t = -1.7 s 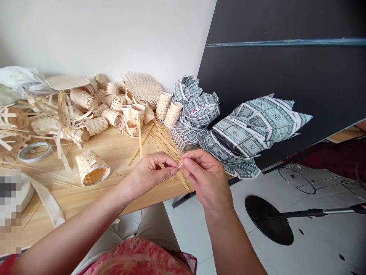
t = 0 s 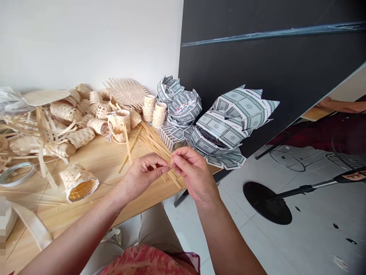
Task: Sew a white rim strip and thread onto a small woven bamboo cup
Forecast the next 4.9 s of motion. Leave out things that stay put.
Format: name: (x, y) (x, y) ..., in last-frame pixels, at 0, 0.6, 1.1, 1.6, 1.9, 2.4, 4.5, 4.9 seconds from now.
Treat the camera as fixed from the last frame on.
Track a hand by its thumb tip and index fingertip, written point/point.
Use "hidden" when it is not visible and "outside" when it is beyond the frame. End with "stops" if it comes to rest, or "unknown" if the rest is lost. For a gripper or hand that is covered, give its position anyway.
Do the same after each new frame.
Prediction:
dark sewing thread: (170, 167) (151, 168) (127, 158) (157, 168) (164, 180) (193, 182) (105, 229) (122, 214)
left hand: (169, 168)/(170, 171) (131, 166)/(129, 167) (74, 144)/(77, 145) (106, 167)/(110, 162) (101, 167)/(112, 160) (188, 177)/(199, 186) (96, 197)/(96, 200) (88, 206)/(91, 211)
right hand: (174, 155)/(175, 157) (172, 158)/(174, 158) (162, 162)/(165, 162) (194, 151)/(198, 152) (219, 154)/(222, 156) (207, 164)/(206, 168) (148, 191)/(145, 191) (101, 185)/(99, 192)

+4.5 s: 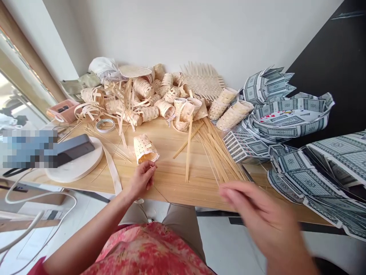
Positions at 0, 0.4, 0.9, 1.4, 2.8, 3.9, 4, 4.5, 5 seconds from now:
dark sewing thread: (166, 199) (174, 193) (175, 194) (166, 170) (169, 168) (172, 173) (174, 177) (180, 179) (183, 181)
left hand: (157, 167)/(155, 169) (149, 170)/(149, 175) (145, 163)/(146, 168) (149, 162)/(152, 161) (149, 158)/(151, 163) (151, 161)/(152, 163) (150, 160)/(151, 163) (158, 160)/(157, 163) (158, 162)/(160, 165)
right hand: (232, 193)/(225, 191) (161, 159)/(156, 163) (155, 164)/(153, 169) (185, 154)/(182, 156) (187, 165)/(186, 169) (166, 159)/(175, 167) (168, 160)/(177, 168) (181, 161)/(186, 168) (184, 164)/(190, 172)

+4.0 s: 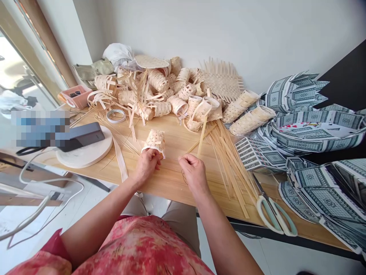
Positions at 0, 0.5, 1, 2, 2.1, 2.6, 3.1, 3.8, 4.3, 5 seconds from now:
small woven bamboo cup with white rim: (154, 143) (162, 143) (163, 143) (174, 147) (173, 146) (174, 145) (176, 145) (178, 145) (175, 145) (174, 145)
dark sewing thread: (184, 176) (189, 179) (192, 181) hidden hidden hidden hidden (198, 173) stops
left hand: (160, 156)/(161, 158) (167, 157)/(166, 160) (167, 159)/(169, 162) (171, 157)/(173, 159) (170, 157)/(173, 158) (171, 160)/(175, 160) (169, 159)/(172, 163) (172, 157)/(171, 163) (170, 156)/(169, 159) (167, 156)/(169, 160)
right hand: (180, 158)/(188, 168) (191, 161)/(197, 169) (195, 164)/(201, 173) (178, 167)/(173, 169) (179, 166)/(173, 168) (183, 166)/(178, 168) (181, 167)/(178, 169) (180, 168)/(177, 169) (179, 169)/(176, 170) (179, 171)/(175, 171)

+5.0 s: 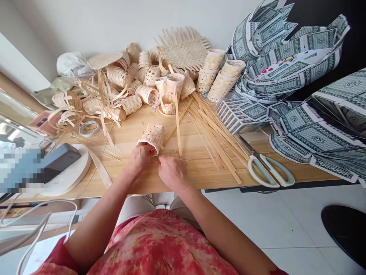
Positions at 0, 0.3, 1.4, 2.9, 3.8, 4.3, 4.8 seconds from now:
dark sewing thread: (180, 158) (180, 158) hidden hidden (184, 165) stops
right hand: (162, 163)/(160, 164) (163, 162)/(160, 163) (162, 162)/(160, 164) (159, 160)/(160, 156) (157, 158)/(157, 157) stops

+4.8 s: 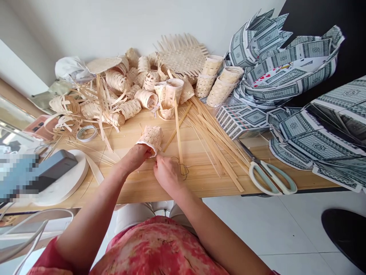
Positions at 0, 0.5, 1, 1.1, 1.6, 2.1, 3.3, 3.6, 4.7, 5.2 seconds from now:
dark sewing thread: (185, 171) (185, 171) (185, 171) (185, 170) (185, 171) (186, 171) (173, 165) (172, 164) (153, 172) (148, 172)
left hand: (150, 153)/(153, 155) (149, 154)/(151, 157) (150, 153)/(154, 153) (149, 153)/(153, 154) (150, 155)/(152, 156) (150, 155)/(153, 152) (150, 154)/(154, 153) (148, 155)/(154, 152) (149, 169)/(153, 166) (142, 174)/(140, 180)
right hand: (158, 163)/(158, 163) (158, 163)/(158, 164) (158, 163)/(158, 163) (158, 163)/(158, 163) (159, 163)/(158, 163) (158, 164)/(157, 165) (172, 179)/(170, 183) (174, 177)/(172, 182) (163, 183)/(153, 181) (153, 158)/(148, 162)

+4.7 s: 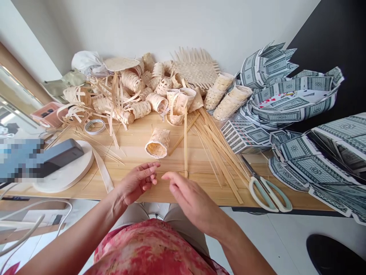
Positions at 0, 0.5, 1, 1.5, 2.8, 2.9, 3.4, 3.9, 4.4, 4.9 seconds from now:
dark sewing thread: (162, 172) (156, 172) (153, 166) (163, 173) (162, 165) (162, 166) (163, 162) (165, 168) (166, 170) (165, 171)
sewing needle: hidden hidden (150, 157) (159, 160) (156, 158) (157, 160) (165, 159) (172, 163) (173, 164) (173, 167)
left hand: (159, 169)/(161, 166) (151, 172)/(148, 178) (151, 155)/(146, 162) (155, 155)/(152, 161) (154, 152)/(151, 155) (154, 152)/(150, 154) (154, 162)/(159, 159) (155, 156)/(157, 156) (150, 160)/(153, 166) (145, 160)/(150, 165)
right hand: (172, 183)/(161, 180) (161, 159)/(155, 162) (154, 162)/(151, 159) (164, 160)/(165, 162) (169, 163)/(166, 167) (165, 161)/(164, 168) (171, 160)/(166, 164) (174, 164)/(173, 171) (175, 166)/(174, 172) (175, 169)/(174, 176)

